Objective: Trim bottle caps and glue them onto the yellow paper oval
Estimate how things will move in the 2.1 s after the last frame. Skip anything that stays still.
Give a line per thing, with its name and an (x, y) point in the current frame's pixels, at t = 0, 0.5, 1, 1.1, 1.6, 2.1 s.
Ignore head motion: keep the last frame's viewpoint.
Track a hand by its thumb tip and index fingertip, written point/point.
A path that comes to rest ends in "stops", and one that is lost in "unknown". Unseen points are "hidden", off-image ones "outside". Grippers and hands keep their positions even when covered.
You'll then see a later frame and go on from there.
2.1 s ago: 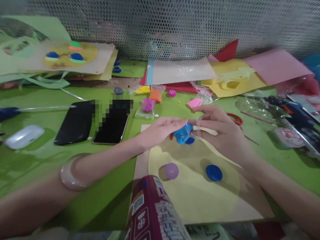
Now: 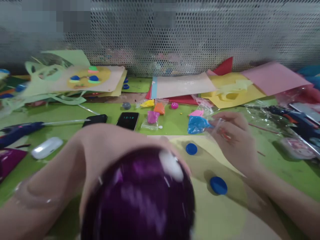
purple drink cup with straw: hidden (120, 61) (135, 73) (137, 75) stops
plastic bag of blue clay: (199, 125) (208, 120) (209, 124) (208, 128) (196, 148) (196, 148)
right hand: (209, 129)/(207, 125) (222, 123)/(219, 123) (223, 124)/(219, 128) (222, 127)/(218, 131) (206, 147)/(197, 143) (214, 143)/(206, 143)

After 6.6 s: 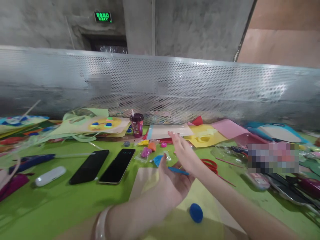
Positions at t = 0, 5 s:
blue clay strip: (178, 171) (153, 215)
left hand: (168, 152)/(184, 157) outside/(148, 230)
right hand: (175, 131)/(168, 129) (174, 222)/(161, 211)

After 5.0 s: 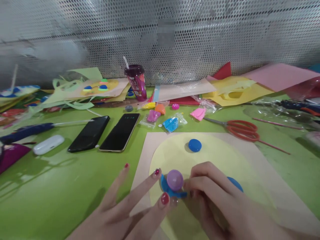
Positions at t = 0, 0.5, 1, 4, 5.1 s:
left hand: (146, 226)/(166, 209) (146, 214)/(170, 198) (157, 212)/(180, 184) unknown
right hand: (203, 204)/(183, 192) (207, 204)/(185, 190) (210, 204)/(185, 180) (181, 194)/(151, 171) (199, 152)/(184, 144)

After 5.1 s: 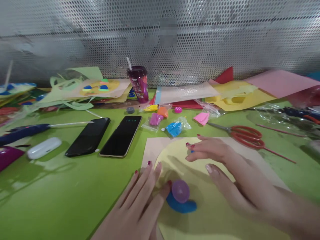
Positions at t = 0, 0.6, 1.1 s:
left hand: (144, 209)/(169, 186) (149, 220)/(172, 188) (195, 198)/(228, 184)
right hand: (210, 164)/(194, 155) (249, 105)/(242, 98) (240, 118)/(241, 114)

